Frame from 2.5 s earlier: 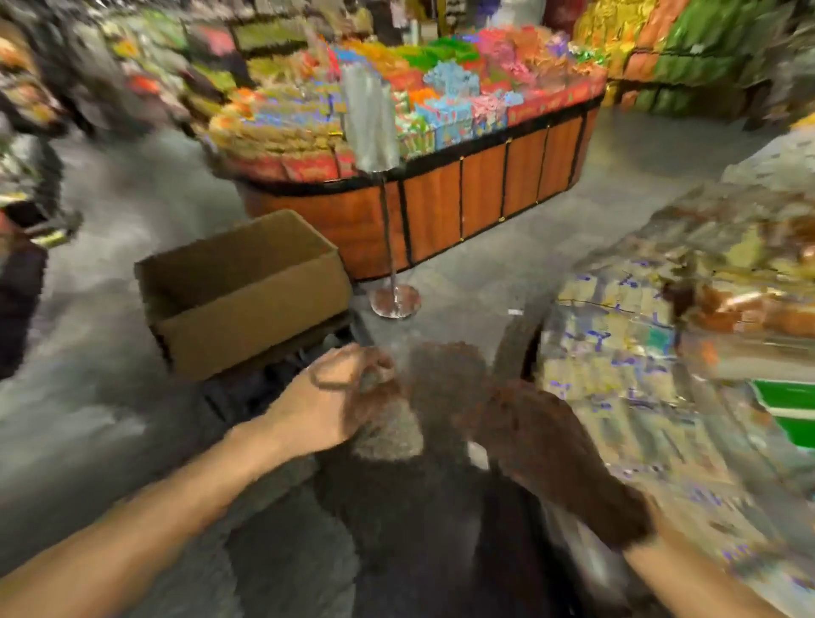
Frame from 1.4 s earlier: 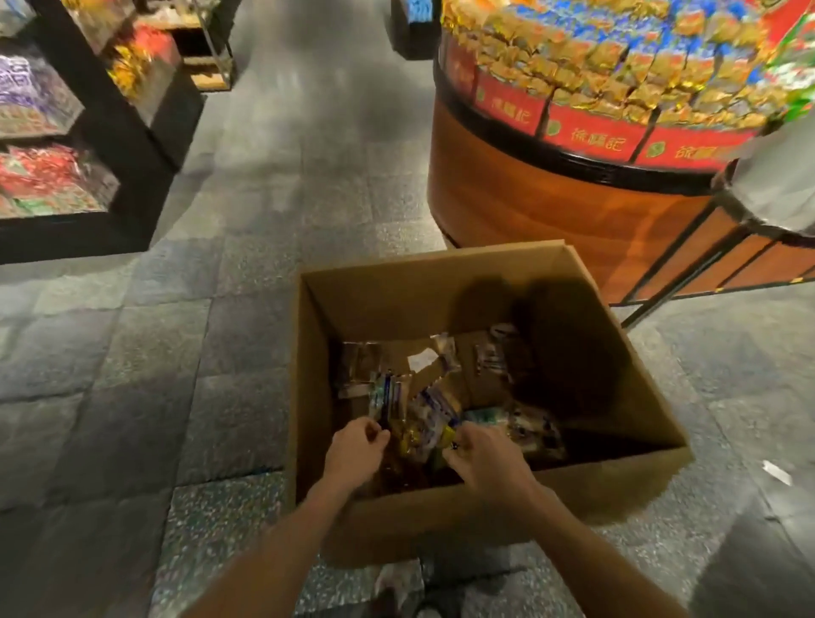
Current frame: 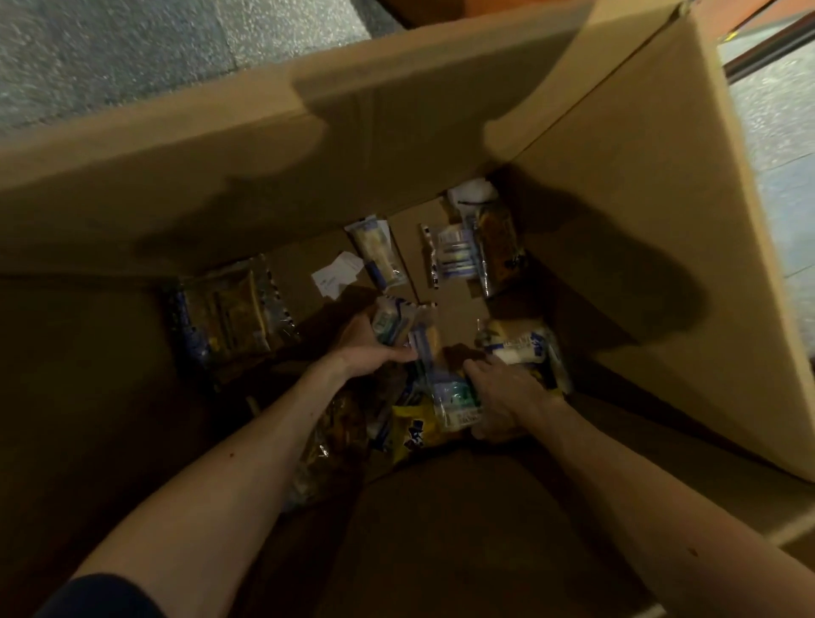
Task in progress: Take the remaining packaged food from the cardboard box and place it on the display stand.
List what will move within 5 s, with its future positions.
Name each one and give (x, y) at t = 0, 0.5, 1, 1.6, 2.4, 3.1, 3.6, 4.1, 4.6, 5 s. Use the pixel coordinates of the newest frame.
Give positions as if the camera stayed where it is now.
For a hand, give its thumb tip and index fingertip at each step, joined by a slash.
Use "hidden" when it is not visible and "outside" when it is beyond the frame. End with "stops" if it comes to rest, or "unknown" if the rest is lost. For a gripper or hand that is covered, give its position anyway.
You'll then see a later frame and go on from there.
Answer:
toast packet with blue stripe: (396, 321) (410, 339) (359, 315) hidden hidden outside outside outside outside outside
toast packet with blue stripe: (429, 350) (426, 377) (401, 326) hidden hidden outside outside outside outside outside
cream cake packet with blue logo: (509, 376) (508, 404) (491, 396) outside hidden hidden hidden hidden hidden outside
cream cake packet with blue logo: hidden hidden (515, 328) outside hidden hidden hidden hidden hidden hidden
left hand: (424, 358)/(387, 325) (410, 371)/(390, 345) (383, 335)/(364, 299) unknown
right hand: (473, 431)/(465, 365) (482, 429)/(464, 360) (513, 370)/(501, 342) outside unknown

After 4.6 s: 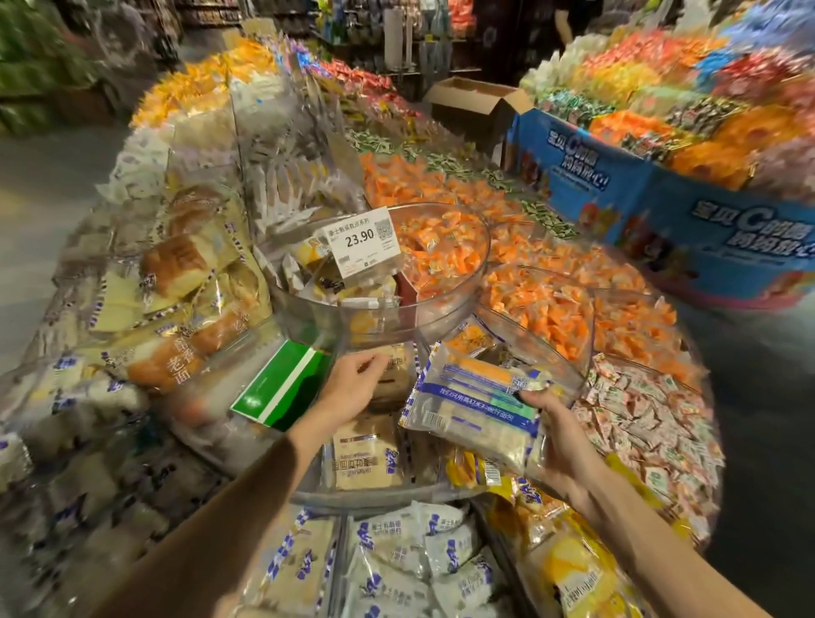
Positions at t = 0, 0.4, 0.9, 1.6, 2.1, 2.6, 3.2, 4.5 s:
toast packet with blue stripe: (474, 408) (403, 402) (373, 443) (357, 440) stops
small orange and clear snack packet: (481, 469) (412, 484) (455, 458) (461, 482) (460, 458) (562, 485) (574, 463) hidden
cream cake packet with blue logo: hidden (458, 459) (501, 428) (511, 449) (606, 506) (715, 489) (706, 496) (366, 586)
cream cake packet with blue logo: hidden hidden hidden hidden (674, 492) (751, 459) (721, 459) (392, 515)
left hand: (387, 354)/(388, 356) (383, 409)/(380, 387) (345, 435)/(384, 379) (414, 435)/(407, 448) (458, 477)/(445, 449) (565, 503)/(547, 467) (552, 477)/(558, 439) (353, 568)/(346, 563)
right hand: (518, 391)/(490, 394) (448, 405)/(432, 406) (493, 413)/(486, 408) (504, 436)/(496, 426) (605, 479)/(589, 475) (705, 472)/(673, 457) (688, 489)/(661, 478) (399, 594)/(373, 541)

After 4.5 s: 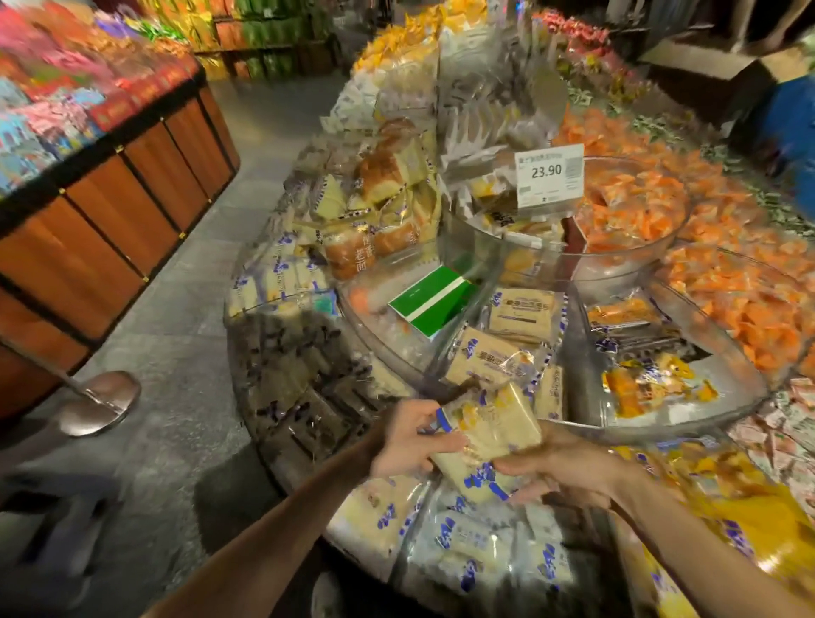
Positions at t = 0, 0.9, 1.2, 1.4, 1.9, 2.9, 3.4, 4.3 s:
cream cake packet with blue logo: (471, 456) (266, 389) (271, 395) (266, 394) (254, 403) (254, 403) (254, 403) hidden
cream cake packet with blue logo: (507, 418) (354, 383) (329, 370) (303, 364) (284, 350) (244, 348) (211, 336) hidden
left hand: (462, 442)/(458, 435) (261, 376)/(264, 365) (263, 392)/(270, 373) (262, 393)/(267, 372) (250, 348)/(261, 359) (235, 335)/(256, 332) (218, 306)/(214, 308) outside
right hand: (497, 477)/(483, 433) (333, 394)/(346, 399) (311, 386)/(327, 385) (287, 382)/(305, 377) (255, 363)/(290, 368) (249, 350)/(260, 354) (228, 333)/(240, 331) outside

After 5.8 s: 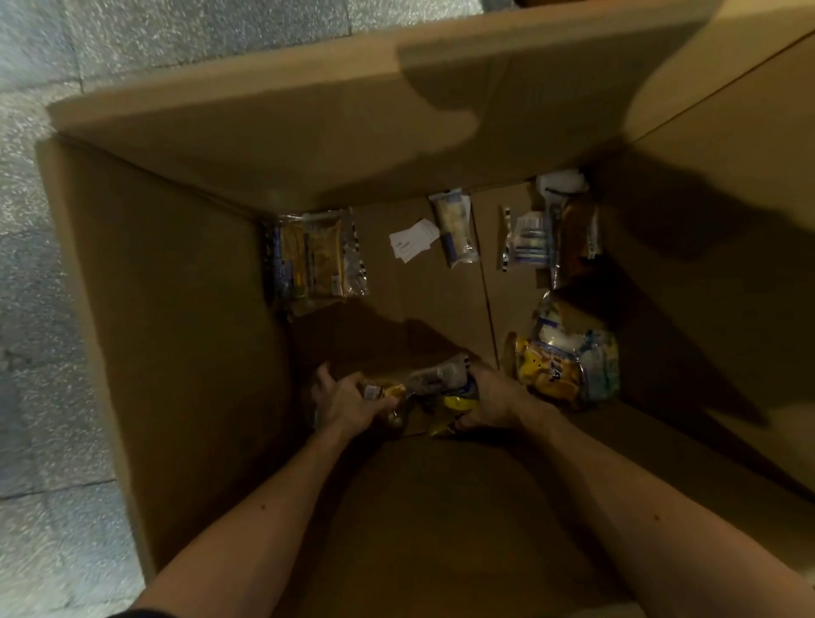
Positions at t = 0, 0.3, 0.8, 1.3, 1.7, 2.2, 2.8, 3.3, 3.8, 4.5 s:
orange and brown snack packet: (379, 398) (400, 406) (404, 356) outside hidden hidden outside outside outside outside
white cake packet with blue logo: hidden (346, 408) (376, 399) outside hidden hidden outside outside outside outside
toast packet with blue stripe: (437, 378) (462, 350) (524, 347) hidden hidden hidden outside outside outside outside
long yellow cake packet: (456, 410) (479, 393) (533, 413) outside hidden hidden outside outside outside outside
left hand: (394, 400)/(358, 378) (408, 402)/(378, 379) (415, 359)/(394, 330) unknown
right hand: (454, 427)/(457, 374) (463, 391)/(473, 358) (527, 378)/(542, 365) unknown

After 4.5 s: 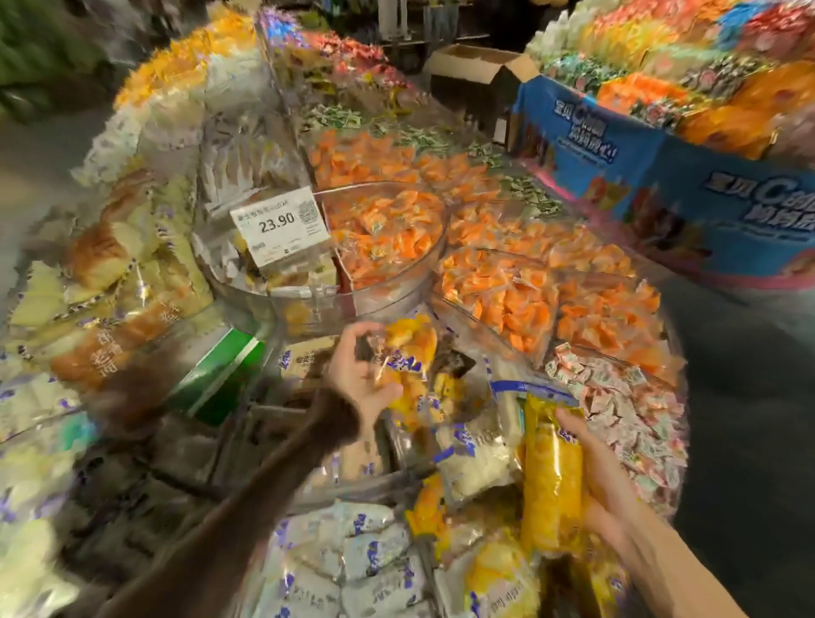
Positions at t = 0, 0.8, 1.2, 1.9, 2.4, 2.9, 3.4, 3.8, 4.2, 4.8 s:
orange and brown snack packet: (407, 357) (421, 329) (417, 330) (409, 334) stops
white cake packet with blue logo: (471, 452) (511, 395) (411, 442) outside outside (49, 494) (9, 500) hidden hidden hidden
toast packet with blue stripe: (525, 405) (543, 338) (434, 349) (171, 573) (139, 551) (72, 531) (25, 516) (16, 545) (193, 455) (293, 446)
long yellow cake packet: (553, 474) (582, 398) (488, 417) outside outside outside outside outside outside (313, 577)
left hand: (398, 395)/(387, 338) (421, 324)/(428, 307) (425, 398)/(380, 420) (118, 609)/(138, 523) outside/(0, 571) (53, 513)/(59, 455) (50, 500)/(41, 426) (25, 499)/(44, 494) (167, 442)/(185, 423) (274, 447)/(267, 395)
right hand: (556, 433)/(517, 433) (570, 345)/(543, 368) (493, 371)/(440, 376) outside/(189, 613) (95, 606)/(177, 564) outside/(117, 542) outside/(47, 545) outside/(21, 569) (195, 530)/(169, 556) (326, 501)/(312, 515)

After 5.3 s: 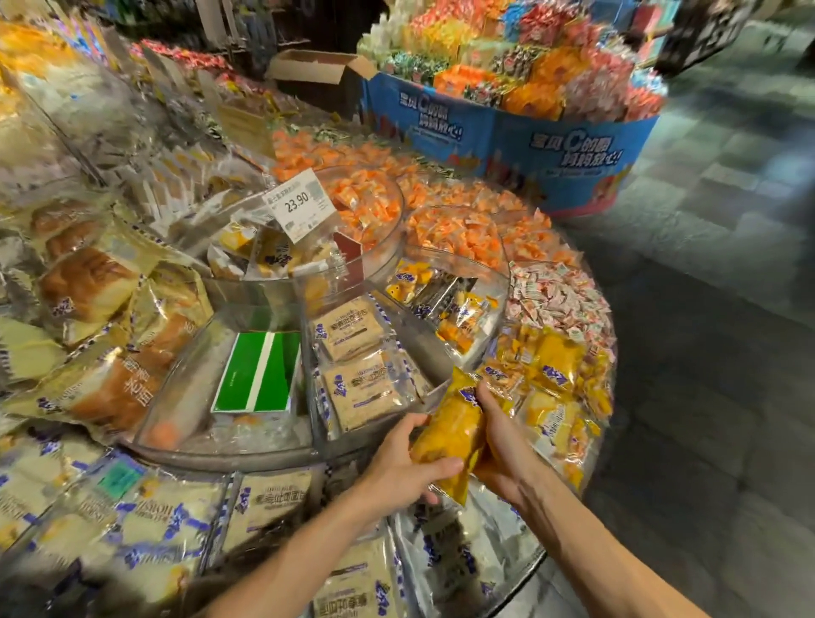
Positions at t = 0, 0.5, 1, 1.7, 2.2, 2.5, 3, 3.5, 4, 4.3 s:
long yellow cake packet: (452, 433) (535, 421) (539, 399) hidden hidden hidden hidden hidden hidden hidden
left hand: (464, 465)/(434, 419) (540, 440)/(518, 414) (545, 419)/(513, 394) outside unknown
right hand: (474, 383)/(442, 404) (551, 403)/(571, 404) (550, 387)/(557, 387) (294, 608)/(317, 577) unknown

